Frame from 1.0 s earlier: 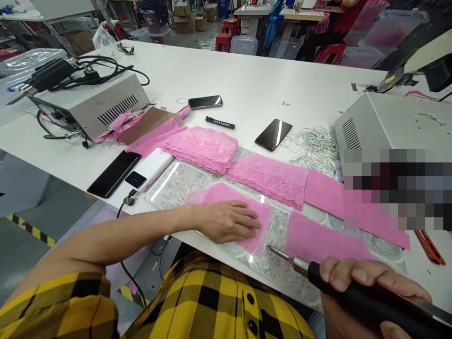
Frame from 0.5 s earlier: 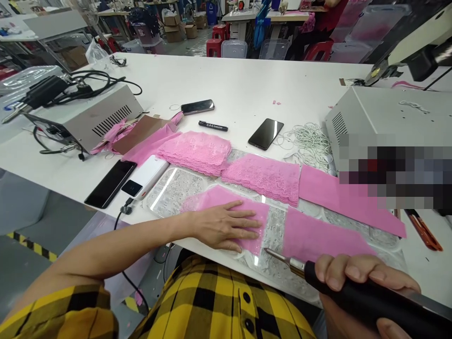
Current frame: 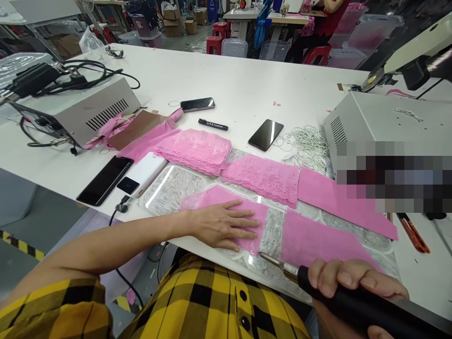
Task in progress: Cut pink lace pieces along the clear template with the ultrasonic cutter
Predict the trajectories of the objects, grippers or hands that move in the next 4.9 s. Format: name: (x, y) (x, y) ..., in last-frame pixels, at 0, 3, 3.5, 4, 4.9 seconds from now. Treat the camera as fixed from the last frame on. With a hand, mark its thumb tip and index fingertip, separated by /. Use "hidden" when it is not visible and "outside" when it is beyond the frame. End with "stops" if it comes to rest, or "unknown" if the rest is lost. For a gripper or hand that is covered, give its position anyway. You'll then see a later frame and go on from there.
black handheld ultrasonic cutter: (367, 304) hidden hidden hidden (188, 203)
left hand: (238, 252)/(255, 238) (172, 207)/(190, 208) (175, 208)/(191, 209) (174, 206)/(189, 208) (175, 211)/(189, 213)

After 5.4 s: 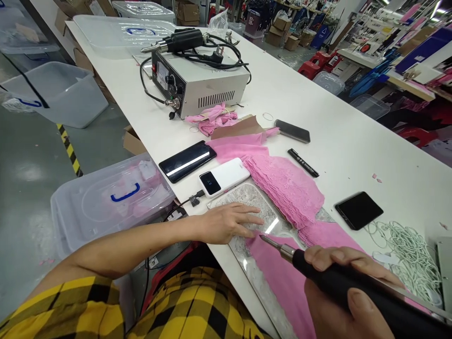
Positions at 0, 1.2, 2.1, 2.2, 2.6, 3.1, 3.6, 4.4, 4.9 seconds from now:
black handheld ultrasonic cutter: (362, 289) (398, 303) outside outside outside outside outside outside outside
left hand: (238, 228)/(255, 239) (237, 226)/(253, 238) (256, 247)/(268, 244) (256, 247)/(269, 244) (255, 247)/(269, 247) (254, 244)/(268, 247) (304, 297)/(314, 295) (299, 317)/(329, 305) (302, 319)/(331, 306)
right hand: (351, 287)/(354, 272) (350, 269)/(357, 257) (408, 292)/(417, 280) (411, 294)/(420, 282) (406, 289)/(415, 278) (402, 278)/(414, 275) outside outside outside

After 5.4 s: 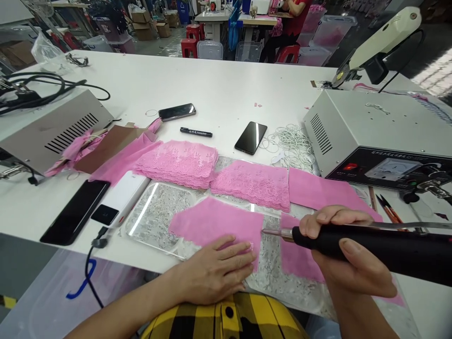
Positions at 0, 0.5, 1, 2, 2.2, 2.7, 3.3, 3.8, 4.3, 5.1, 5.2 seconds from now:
black handheld ultrasonic cutter: (371, 247) (366, 248) (353, 259) (334, 238) (315, 226) (308, 221) (300, 218) (279, 212) (267, 207) (237, 199) (235, 200)
left hand: (246, 289)/(255, 270) (246, 290)/(254, 271) (245, 289)/(253, 276) (225, 251)/(233, 234) (230, 249)/(237, 226) (232, 251)/(237, 223) (212, 242)/(215, 216) (192, 244)/(198, 224) (186, 251)/(191, 229) (176, 254)/(181, 234) (176, 255)/(181, 235)
right hand: (346, 241)/(336, 222) (337, 241)/(330, 227) (351, 262)/(333, 238) (330, 230)/(324, 216) (298, 217)/(297, 203) (291, 213)/(290, 199) (288, 211)/(287, 199) (264, 205)/(264, 194) (258, 202)/(256, 191) (226, 196)/(223, 184) (223, 196)/(221, 184)

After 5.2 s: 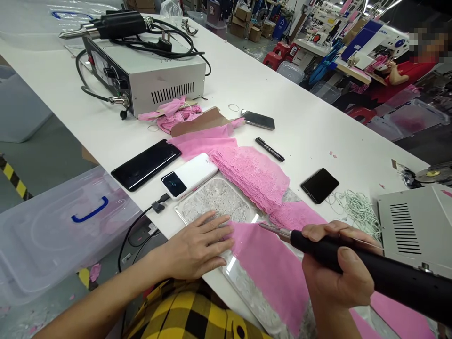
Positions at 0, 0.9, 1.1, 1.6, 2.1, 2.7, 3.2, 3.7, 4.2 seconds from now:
black handheld ultrasonic cutter: (367, 269) (343, 261) (335, 258) (352, 272) (325, 267) (359, 281) outside outside hidden
left hand: (225, 261)/(235, 244) (225, 261)/(233, 244) (225, 262)/(233, 244) (213, 252)/(224, 244) (217, 259)/(227, 246) (216, 255)/(228, 246) (292, 303)/(301, 302) outside outside
right hand: (337, 249)/(342, 237) (322, 248)/(323, 237) (311, 244)/(316, 237) (342, 258)/(341, 248) (295, 246)/(296, 235) (313, 250)/(317, 239) outside outside outside

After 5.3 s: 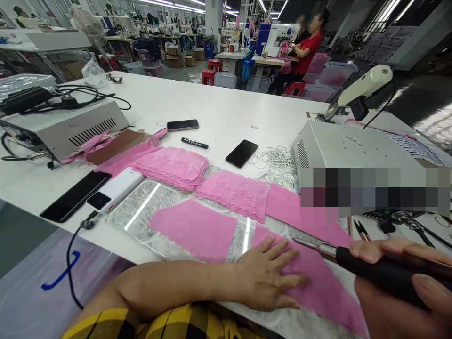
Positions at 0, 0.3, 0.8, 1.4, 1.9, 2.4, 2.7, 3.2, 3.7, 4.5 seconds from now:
black handheld ultrasonic cutter: (390, 269) (358, 247) (344, 244) (342, 241) (338, 238) (345, 239) (362, 242) (394, 247) (387, 246) outside

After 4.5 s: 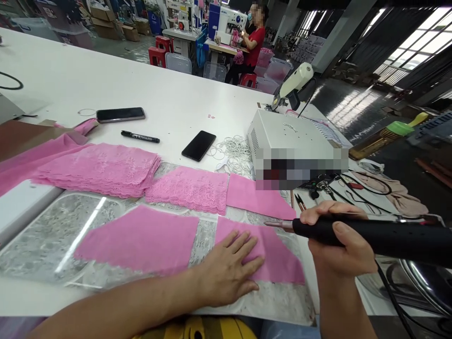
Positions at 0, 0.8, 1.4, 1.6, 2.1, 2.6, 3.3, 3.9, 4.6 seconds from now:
black handheld ultrasonic cutter: (367, 236) (370, 244) (353, 242) (355, 242) (373, 269) (337, 275) (287, 242) (286, 243) (295, 254)
left hand: (262, 290)/(265, 257) (259, 291)/(265, 258) (258, 291)/(265, 257) (258, 291)/(264, 257) (267, 321)/(269, 281) (242, 320)/(240, 295) (217, 296)/(217, 280) stops
right hand: (335, 226)/(334, 213) (335, 232)/(336, 225) (323, 232)/(323, 222) (319, 230)/(320, 223) (369, 264)/(369, 254) (337, 261)/(335, 251) (270, 234)/(271, 224) (269, 235)/(270, 227) (270, 246)/(268, 238)

